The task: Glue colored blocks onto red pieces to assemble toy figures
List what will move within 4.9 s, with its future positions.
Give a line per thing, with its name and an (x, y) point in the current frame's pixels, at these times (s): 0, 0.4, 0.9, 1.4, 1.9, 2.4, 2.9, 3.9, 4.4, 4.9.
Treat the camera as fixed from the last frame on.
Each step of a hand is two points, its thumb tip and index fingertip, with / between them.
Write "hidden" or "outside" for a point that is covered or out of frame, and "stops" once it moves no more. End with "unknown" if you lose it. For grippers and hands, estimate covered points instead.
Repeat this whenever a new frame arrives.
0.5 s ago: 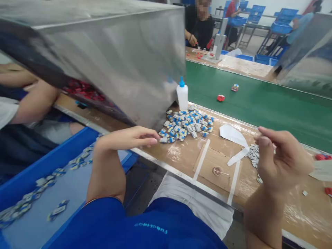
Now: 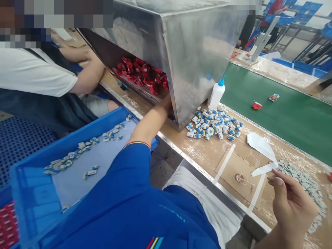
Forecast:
red toy body piece: hidden hidden (204, 146) (230, 162) (231, 166) (231, 168) (230, 167) (232, 171) stops
right hand: (273, 176)/(271, 172) (285, 206)/(285, 200) (273, 199)/(268, 196) (267, 197)/(262, 195) (250, 191)/(254, 184) (248, 181)/(245, 178) (251, 180)/(247, 180) (261, 183)/(258, 190) (252, 180)/(252, 184) (245, 179)/(244, 183)

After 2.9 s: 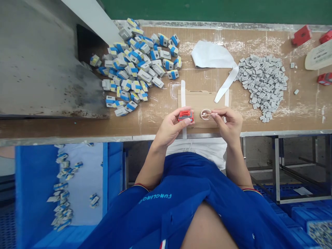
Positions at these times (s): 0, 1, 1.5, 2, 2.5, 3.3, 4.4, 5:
red toy body piece: (186, 116) (190, 118) (192, 118) (192, 118) (192, 119) (191, 118) (190, 120) (191, 122)
thin glue applicator stick: (211, 114) (215, 113) (207, 117) (202, 118) (201, 118) (211, 116) stops
left hand: (192, 119)/(192, 110) (192, 118)/(188, 114) (198, 121)/(191, 117) (197, 120)/(192, 116) (198, 123)/(193, 117) (196, 123)/(189, 117) (194, 122)/(189, 117) (195, 126)/(191, 118)
right hand: (211, 113)/(210, 114) (222, 109)/(224, 115) (209, 115)/(212, 118) (203, 118)/(205, 123) (202, 118)/(203, 122) (245, 89)/(243, 89) (245, 102)/(240, 104) (234, 107)/(231, 108)

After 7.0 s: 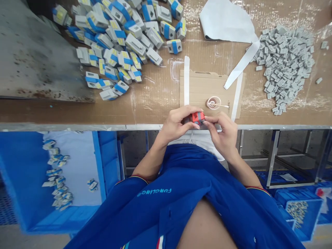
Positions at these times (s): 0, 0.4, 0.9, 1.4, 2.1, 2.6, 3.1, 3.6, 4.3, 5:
red toy body piece: (198, 117) (199, 118) (200, 119) (199, 121) (201, 123) (201, 124) (201, 127) (200, 124) (199, 125) (202, 119)
left hand: (203, 130)/(203, 114) (203, 131)/(205, 114) (203, 131)/(205, 116) (202, 131)/(205, 118) (204, 134)/(207, 119) (203, 134)/(206, 119) (204, 138)/(206, 125) (203, 135)/(206, 120) (201, 135)/(205, 122) (203, 130)/(208, 113)
right hand: (205, 121)/(201, 123) (204, 122)/(207, 129) (205, 122)/(206, 130) (206, 124)/(205, 132) (205, 129)/(207, 135) (204, 129)/(205, 134) (204, 133)/(209, 141) (203, 130)/(207, 136) (204, 132)/(207, 139) (229, 115)/(230, 115)

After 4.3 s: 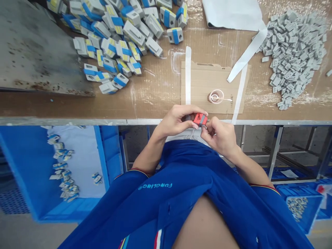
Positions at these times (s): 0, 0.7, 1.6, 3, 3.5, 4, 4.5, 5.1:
red toy body piece: (200, 120) (204, 114) stops
thin glue applicator stick: (223, 99) (223, 99) (222, 96) (218, 108) (218, 107) (221, 109) (222, 114) (219, 113)
left hand: (203, 130)/(207, 116) (205, 125)/(209, 107) stops
right hand: (205, 127)/(208, 134) (232, 109)/(232, 110) (226, 96)/(221, 96) (223, 108)/(219, 107) (223, 106)/(221, 105) (224, 110)/(222, 108) (223, 114)/(220, 116) (219, 113)/(217, 114)

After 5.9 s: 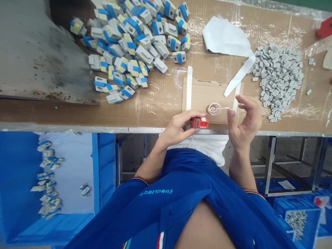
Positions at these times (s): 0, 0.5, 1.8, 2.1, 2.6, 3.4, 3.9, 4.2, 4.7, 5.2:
red toy body piece: (200, 123) (160, 121) (187, 125) (193, 127) (194, 125) (201, 124) (199, 125) (200, 118) (213, 140) (224, 160)
gray, blue and yellow block: (160, 66) (161, 64) (220, 127) (211, 129) (204, 126) (211, 127) (209, 126) (211, 112) (220, 129) (240, 154)
left hand: (200, 131)/(205, 117) (167, 129)/(162, 115) (188, 136)/(193, 117) (196, 139)/(199, 118) (198, 139)/(199, 118) (207, 139)/(207, 123) (208, 140)/(207, 119) (206, 128)/(203, 93) (212, 158)/(221, 121) (223, 172)/(231, 133)
right hand: (230, 111)/(235, 98) (159, 70)/(159, 61) (219, 130)/(207, 109) (200, 137)/(204, 120) (193, 133)/(202, 122) (205, 132)/(208, 124) (205, 126)/(204, 115) (198, 131)/(213, 103) (209, 145)/(218, 118) (228, 170)/(239, 144)

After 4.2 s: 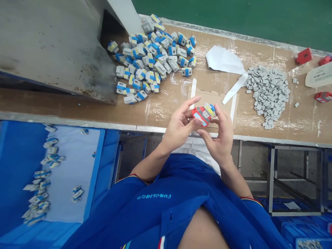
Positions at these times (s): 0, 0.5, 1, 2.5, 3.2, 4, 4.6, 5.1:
red toy body piece: (201, 116) (211, 133) (219, 143) hidden hidden hidden hidden hidden
gray, blue and yellow block: (210, 110) (215, 121) (224, 129) hidden hidden hidden hidden hidden
left hand: (205, 123)/(204, 97) (210, 148)/(217, 115) (218, 155)/(224, 122) unknown
right hand: (198, 128)/(211, 104) (208, 138)/(215, 114) (222, 153)/(229, 126) unknown

